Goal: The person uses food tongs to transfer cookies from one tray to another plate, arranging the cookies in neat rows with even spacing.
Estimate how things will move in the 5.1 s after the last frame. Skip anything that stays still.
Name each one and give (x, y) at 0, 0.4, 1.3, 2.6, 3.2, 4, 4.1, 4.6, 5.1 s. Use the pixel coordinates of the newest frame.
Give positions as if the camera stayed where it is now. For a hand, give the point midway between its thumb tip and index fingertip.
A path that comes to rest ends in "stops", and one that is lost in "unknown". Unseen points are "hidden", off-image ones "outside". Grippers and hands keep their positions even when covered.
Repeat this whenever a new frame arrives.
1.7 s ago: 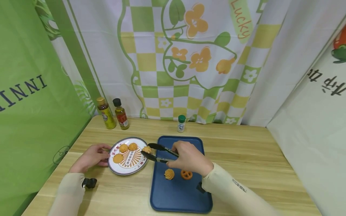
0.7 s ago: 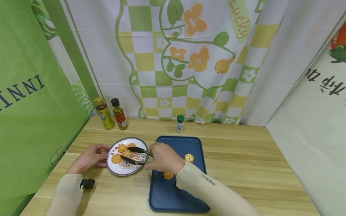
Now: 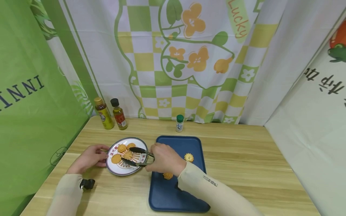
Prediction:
black and steel food tongs: (149, 160) (151, 158) (179, 156) (212, 169) (213, 170) (207, 166) (204, 165) (192, 162) (179, 160)
pale cookie with dark chips: (189, 158) (189, 158) (189, 158) (189, 158) (189, 157) (183, 153) (181, 153) (169, 151) (156, 151)
right hand: (152, 160) (155, 158) (182, 158) (215, 172) (216, 174) (209, 169) (207, 168) (196, 166) (183, 163)

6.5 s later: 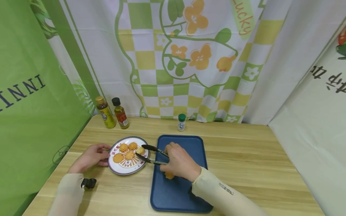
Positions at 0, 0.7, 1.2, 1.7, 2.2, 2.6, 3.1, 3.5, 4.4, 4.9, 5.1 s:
black and steel food tongs: (162, 158) (167, 161) (176, 164) (187, 175) (194, 186) (195, 187) (195, 187) (194, 186) (182, 179) (175, 177) (172, 176)
golden swirl cookie: (169, 175) (169, 175) (169, 175) (169, 175) (169, 175) (169, 175) (170, 175) (169, 173) (157, 167) (150, 165) (147, 165)
right hand: (165, 160) (171, 163) (180, 166) (191, 180) (198, 190) (199, 192) (201, 193) (199, 190) (187, 184) (180, 181) (177, 181)

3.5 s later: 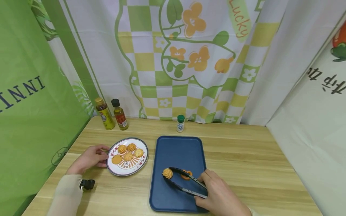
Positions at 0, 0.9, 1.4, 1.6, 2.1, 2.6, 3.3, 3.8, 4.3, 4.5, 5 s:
black and steel food tongs: (193, 186) (181, 179) (174, 177) (171, 177) (159, 175) (149, 172) (147, 173) (153, 176) (166, 177) (174, 179) (192, 179)
golden swirl cookie: (168, 173) (156, 167) (149, 166) (146, 166) (134, 166) (125, 165) stops
right hand: (198, 191) (185, 185) (178, 182) (176, 181) (164, 178) (153, 174) (152, 176) (158, 178) (172, 180) (178, 182) (197, 184)

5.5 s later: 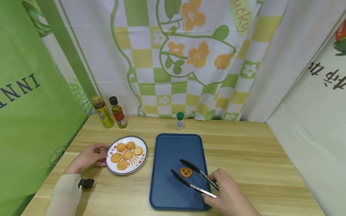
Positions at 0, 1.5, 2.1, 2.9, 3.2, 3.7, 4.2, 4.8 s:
black and steel food tongs: (203, 182) (207, 182) (195, 174) (168, 170) (163, 169) (159, 167) (160, 167) (168, 171)
pretzel-shaped cookie: (186, 172) (182, 166) (170, 161) (143, 161) (139, 161) (136, 160) stops
right hand: (207, 188) (211, 186) (199, 179) (173, 173) (168, 172) (164, 170) (164, 171) (176, 173)

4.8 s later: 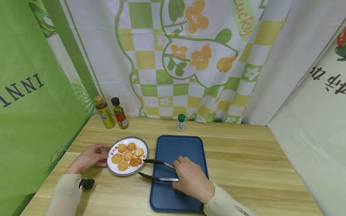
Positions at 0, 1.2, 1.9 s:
black and steel food tongs: (169, 173) (229, 162) (240, 168)
right hand: (177, 174) (230, 167) (242, 173)

